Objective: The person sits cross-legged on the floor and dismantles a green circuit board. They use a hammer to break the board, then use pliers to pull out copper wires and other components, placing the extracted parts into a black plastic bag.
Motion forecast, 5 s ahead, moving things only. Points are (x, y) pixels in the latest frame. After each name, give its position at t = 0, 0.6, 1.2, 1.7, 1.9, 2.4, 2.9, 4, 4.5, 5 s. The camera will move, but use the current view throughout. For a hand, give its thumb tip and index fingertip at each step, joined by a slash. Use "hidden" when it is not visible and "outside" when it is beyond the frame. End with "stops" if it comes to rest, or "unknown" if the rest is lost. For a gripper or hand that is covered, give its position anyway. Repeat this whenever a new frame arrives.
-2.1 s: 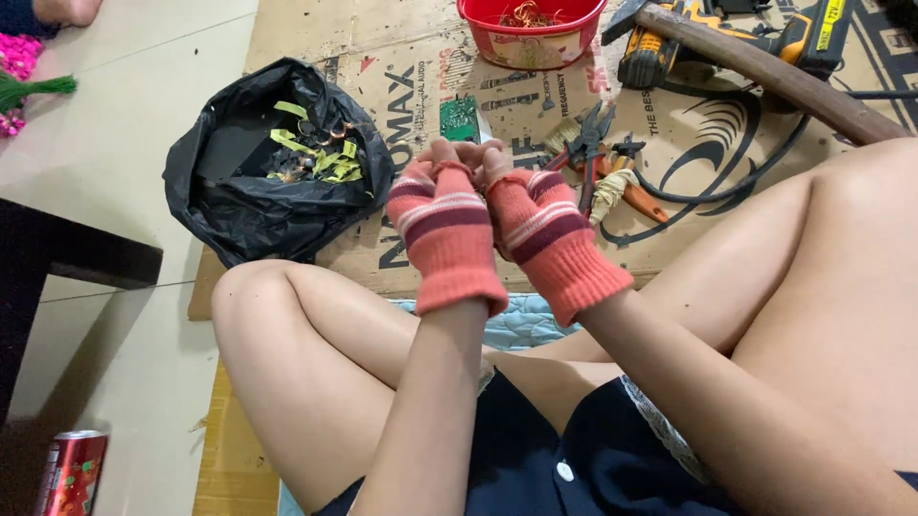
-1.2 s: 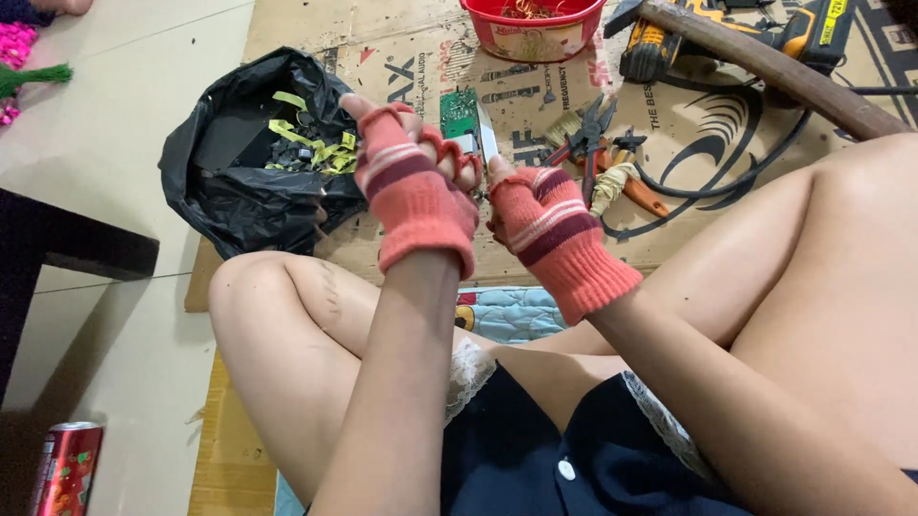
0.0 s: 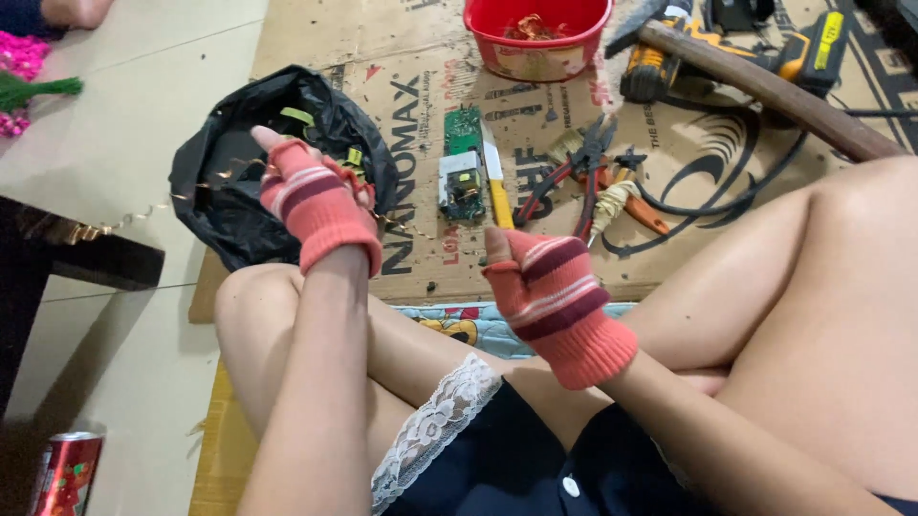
crinkled copper wire: (237, 175) (244, 197) (300, 191) (316, 170) (346, 168) (346, 158) (336, 134) (348, 165) (347, 163) (343, 151)
small green coil core: hidden hidden hidden (522, 224) (510, 222) (499, 224) (499, 201) (536, 178) stops
left hand: (270, 121)/(317, 151) (216, 161)/(248, 175) (277, 185)/(325, 184) (420, 181)/(446, 169) (398, 170)/(426, 163) (403, 163)/(428, 172) (386, 126)/(415, 139) (449, 109)/(455, 133) (440, 113)/(458, 138) (438, 131)/(459, 145)
right hand: (480, 234)/(492, 283) (489, 260)/(515, 299) (581, 158)/(587, 206) (539, 178)/(542, 240) (532, 194)/(534, 243) (515, 212)/(521, 238) (511, 190)/(503, 225) (548, 165)/(547, 197) (555, 174)/(539, 192) (553, 171)/(538, 177)

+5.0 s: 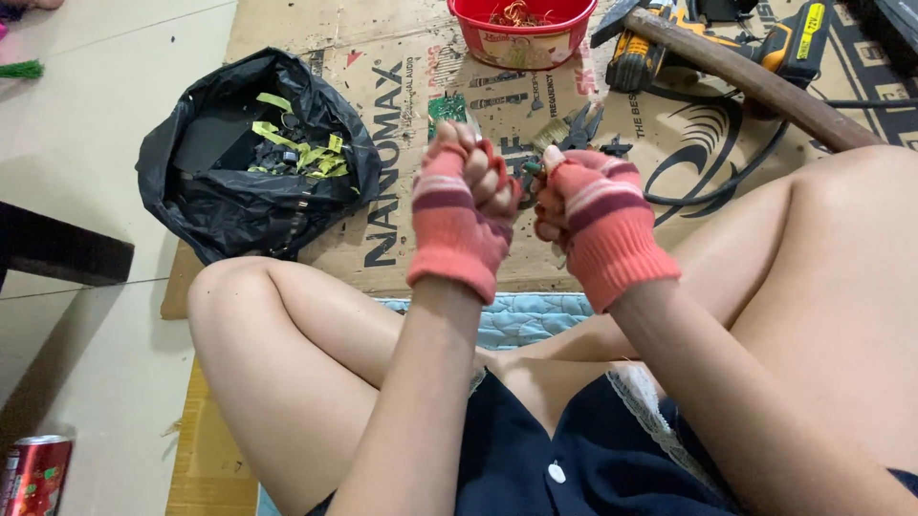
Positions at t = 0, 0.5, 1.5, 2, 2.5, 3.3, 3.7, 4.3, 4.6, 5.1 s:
crinkled copper wire: (337, 136) (322, 109) (335, 139) (290, 129) (295, 152) (326, 169) (322, 166) (349, 167) (359, 165) (361, 161)
small green coil core: (532, 168) (524, 185) (555, 148) (501, 236) (549, 164) (511, 190) (528, 192) (546, 153) (515, 224) (522, 209)
left hand: (435, 119)/(457, 133) (359, 86)/(382, 111) (354, 134)/(378, 141) (343, 103)/(363, 105) (392, 219)/(427, 200) (503, 163)/(502, 161) (513, 170)/(522, 168) (497, 160)/(514, 161) (486, 170)/(504, 168) (485, 160)/(499, 165)
right hand: (548, 163)/(533, 169) (531, 173)/(532, 195) (573, 129)/(564, 161) (512, 232)/(507, 251) (565, 153)/(548, 176) (527, 172)/(517, 193) (525, 203)/(540, 210) (552, 166)/(546, 173) (532, 236)/(520, 229) (535, 191)/(530, 216)

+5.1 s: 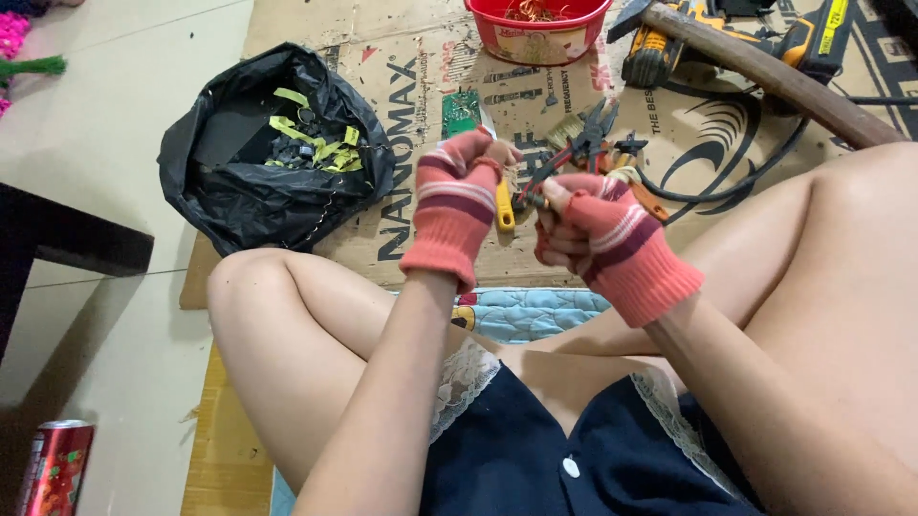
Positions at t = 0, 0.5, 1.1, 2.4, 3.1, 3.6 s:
crinkled copper wire: (370, 148) (372, 135) (351, 136) (349, 140) (327, 128) (327, 125)
small green coil core: (535, 199) (561, 177) (568, 174) (543, 193) (531, 203) (573, 148)
left hand: (498, 148)/(512, 153) (518, 154)/(513, 153) (503, 161)/(500, 156) (446, 183)/(457, 186) (414, 157)/(418, 157) (421, 174)/(426, 181)
right hand: (548, 180)/(543, 206) (576, 160)/(557, 183) (581, 168)/(567, 170) (561, 184)/(549, 199) (547, 190)/(533, 211) (591, 135)/(590, 160)

